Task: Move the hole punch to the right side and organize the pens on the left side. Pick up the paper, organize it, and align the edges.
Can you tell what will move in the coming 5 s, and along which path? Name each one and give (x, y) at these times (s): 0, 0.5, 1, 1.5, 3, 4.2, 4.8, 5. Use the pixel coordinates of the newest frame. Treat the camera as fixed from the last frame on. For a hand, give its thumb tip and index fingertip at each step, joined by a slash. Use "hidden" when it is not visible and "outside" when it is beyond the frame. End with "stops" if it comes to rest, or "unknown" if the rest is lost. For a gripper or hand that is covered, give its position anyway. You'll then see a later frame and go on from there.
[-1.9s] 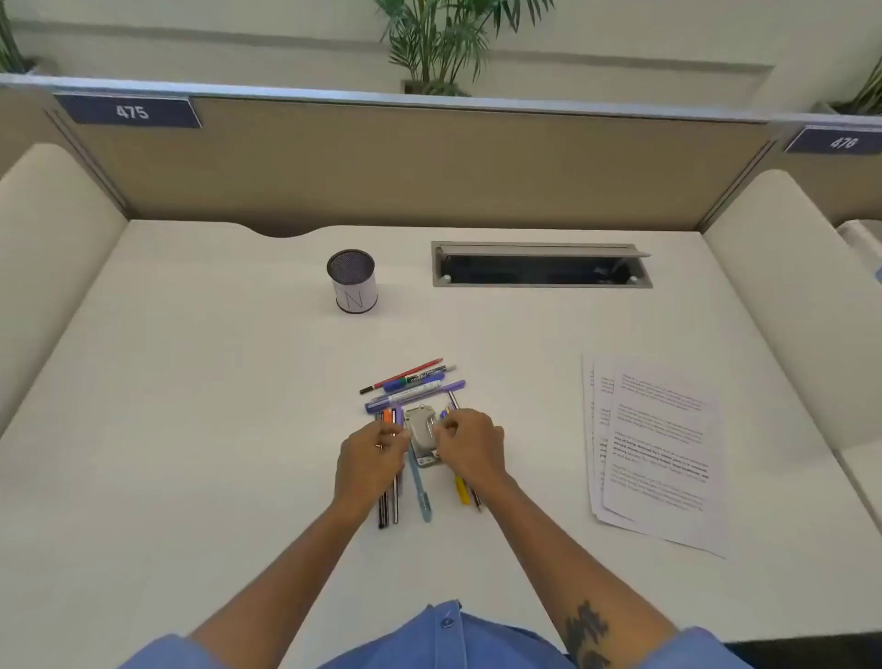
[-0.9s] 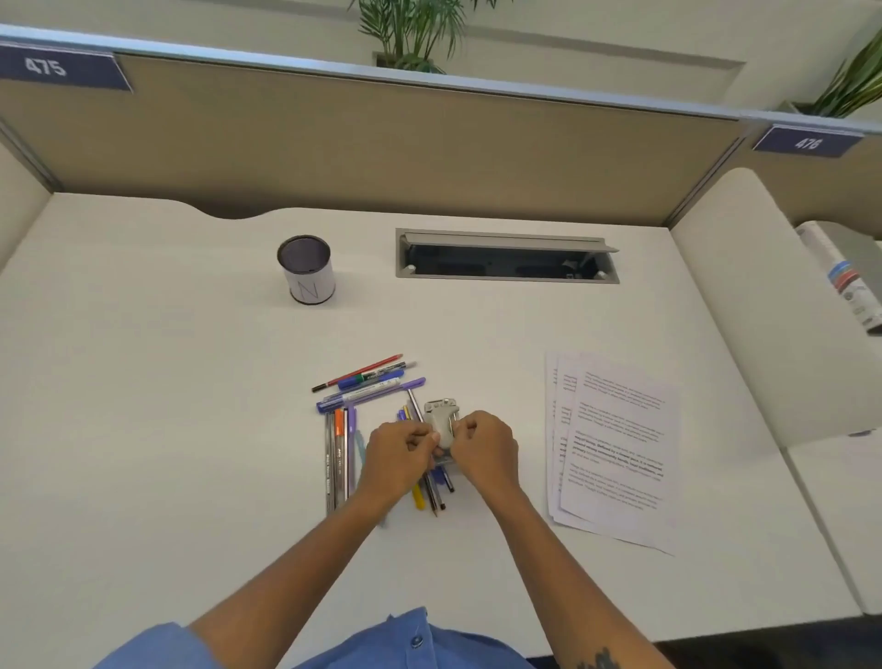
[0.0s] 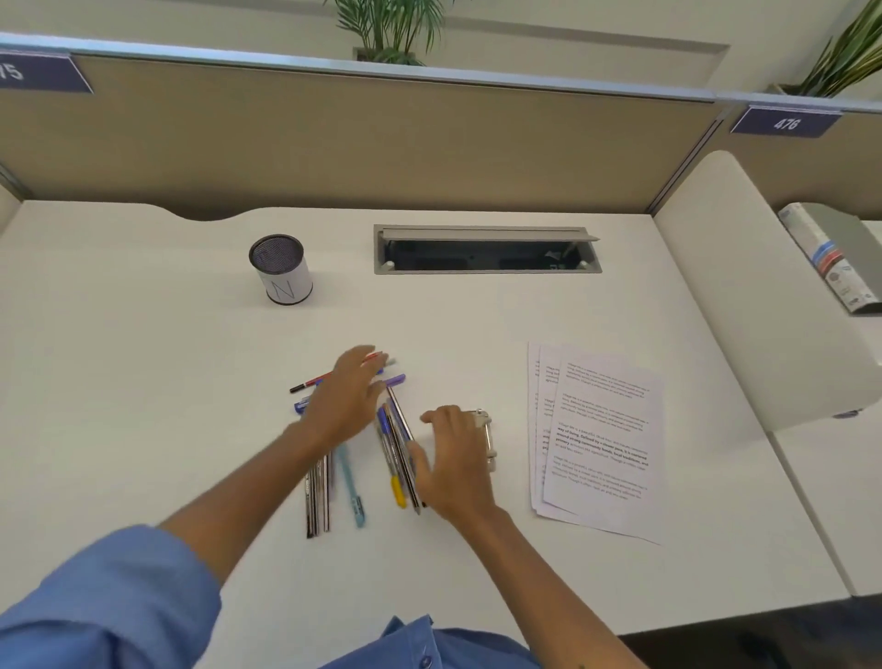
bunch of colored pens: (357, 447) (344, 436) (322, 450) (253, 478) outside outside stops
left hand: (382, 384)/(384, 357) (359, 375)/(363, 337) (266, 384)/(269, 348) (232, 476)/(227, 432) outside (424, 418)/(392, 367) (545, 414)/(529, 377) (558, 413)/(527, 372)
right hand: (418, 439)/(428, 421) (383, 453)/(393, 409) (371, 452)/(379, 409) (267, 466)/(295, 421) outside (471, 411)/(488, 365) (588, 455)/(606, 421) (584, 461)/(604, 428)

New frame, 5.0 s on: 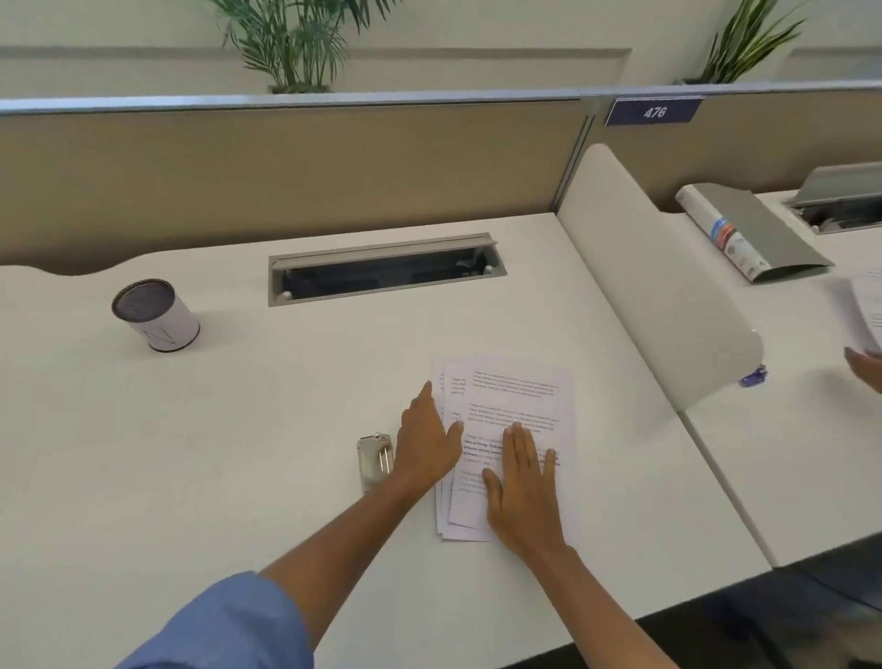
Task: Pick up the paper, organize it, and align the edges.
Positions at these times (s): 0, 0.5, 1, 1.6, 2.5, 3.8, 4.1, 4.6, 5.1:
stack of printed white paper: (504, 447) (510, 445) (479, 449) (275, 493) (196, 466) (191, 443) (164, 425) (202, 462) (144, 451)
left hand: (459, 424)/(426, 386) (470, 421)/(463, 412) (433, 435)/(428, 413) (220, 480)/(229, 454) (146, 487)/(144, 472) (27, 489)/(32, 453) (56, 473)/(62, 464) (105, 514)/(100, 493) (57, 512)/(67, 498)
right hand: (492, 470)/(512, 431) (492, 470)/(511, 434) (520, 452)/(579, 419) (310, 476)/(318, 454) (242, 472)/(248, 452) (287, 449)/(287, 431) (270, 430)/(260, 432) (293, 480)/(299, 508) (273, 410)/(261, 417)

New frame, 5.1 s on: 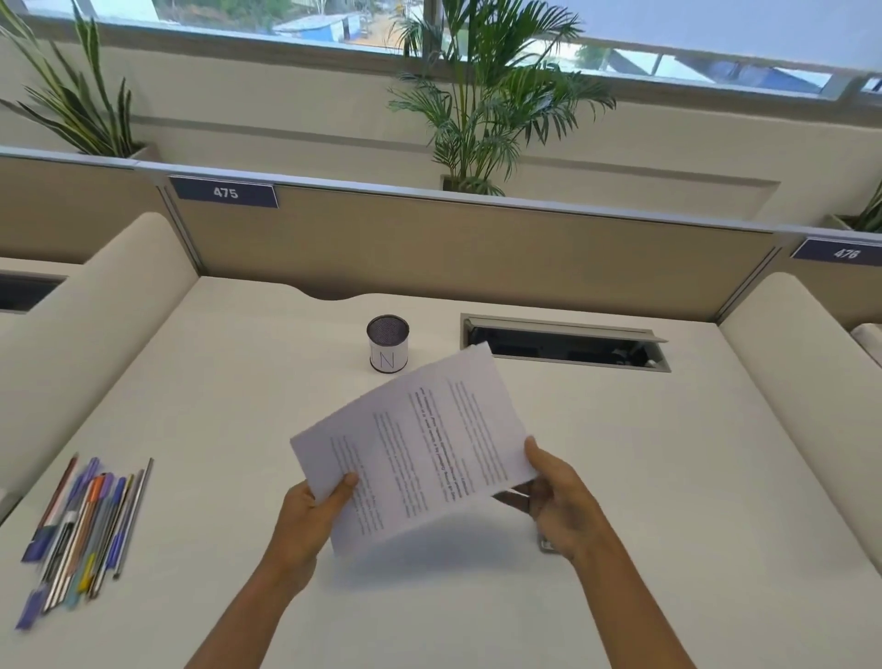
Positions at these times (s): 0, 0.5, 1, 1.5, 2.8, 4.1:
stack of printed white paper: (413, 448) (450, 452) (453, 455) (447, 475) (442, 459) (446, 490)
left hand: (352, 477)/(354, 469) (361, 481)/(363, 460) (409, 459)/(417, 459) (406, 493)/(416, 491) (370, 488)/(375, 473) (374, 527)/(380, 514)
right hand: (525, 442)/(500, 446) (487, 462)/(488, 448) (493, 476)/(487, 469) (483, 511)/(477, 500) (515, 499)/(519, 518) (492, 509)/(494, 500)

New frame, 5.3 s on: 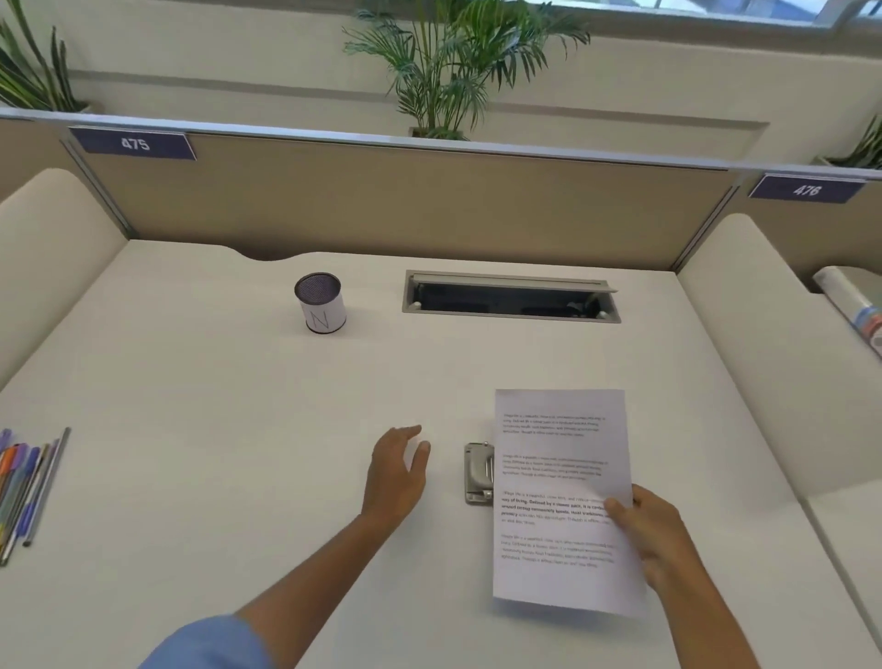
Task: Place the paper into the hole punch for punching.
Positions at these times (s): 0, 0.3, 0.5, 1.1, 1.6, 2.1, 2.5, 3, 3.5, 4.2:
stack of printed white paper: (565, 497) (567, 500) (567, 497) (553, 490) (550, 479) (542, 478) stops
left hand: (423, 444)/(421, 430) (457, 425)/(447, 418) (468, 419)/(454, 413) (474, 422)/(457, 412) (478, 422)/(457, 411) (481, 422)/(458, 409) (477, 424)/(456, 407) (465, 432)/(455, 402) stops
right hand: (607, 507)/(602, 493) (608, 510)/(601, 496) (608, 504)/(601, 491) (595, 495)/(586, 483) (592, 482)/(583, 471) (581, 479)/(572, 468) stops

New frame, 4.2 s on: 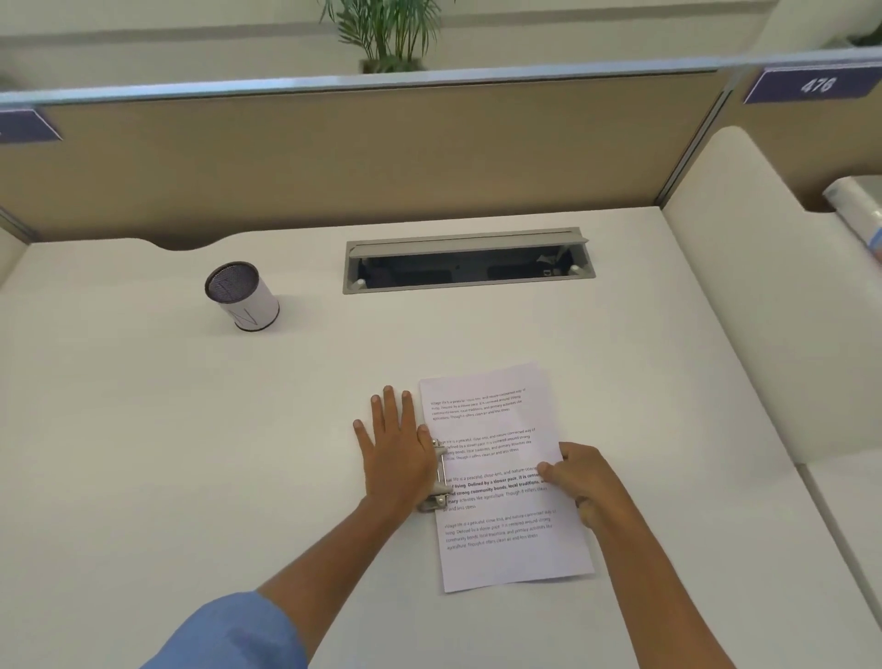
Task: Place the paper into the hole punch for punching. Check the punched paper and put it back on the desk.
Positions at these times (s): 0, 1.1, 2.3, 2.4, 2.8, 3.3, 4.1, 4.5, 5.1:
stack of printed white paper: (503, 477) (548, 446) (422, 505) (398, 501) (349, 512) (311, 504) (344, 513) (358, 516) (565, 489)
left hand: (416, 427)/(401, 394) (488, 441)/(449, 369) (384, 557)/(397, 539) (375, 557)/(388, 532) (242, 507)/(256, 460) (218, 519)/(231, 530) unknown
right hand: (540, 472)/(536, 466) (608, 475)/(610, 447) (511, 625)/(521, 597) (489, 651)/(509, 593) (444, 573)/(453, 580) (411, 555)/(418, 569) unknown

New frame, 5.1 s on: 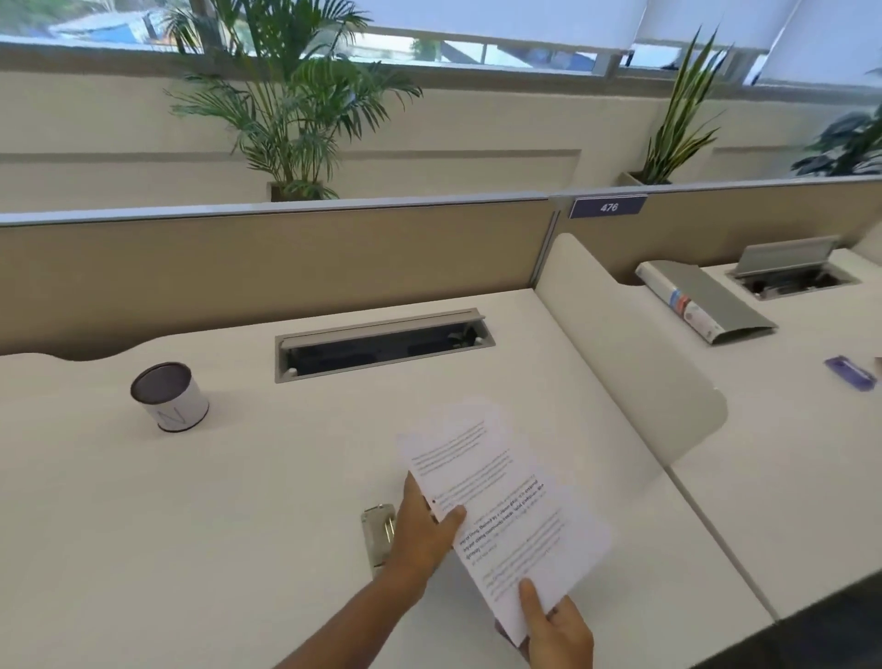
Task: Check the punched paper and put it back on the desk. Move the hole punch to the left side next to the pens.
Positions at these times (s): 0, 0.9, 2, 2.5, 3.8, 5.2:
silver metal hole punch: (379, 538) (379, 538) (379, 538) (381, 540) (294, 577) outside
stack of printed white paper: (502, 513) (567, 479) (557, 486) (557, 486) (557, 486) hidden
left hand: (464, 508)/(441, 469) (554, 528)/(524, 482) (367, 504)/(367, 489) (371, 535)/(360, 523) (283, 590)/(283, 569) outside
right hand: (522, 583)/(523, 578) (579, 534)/(585, 523) (442, 535)/(445, 532) (399, 535)/(399, 531) (324, 568)/(320, 559) outside

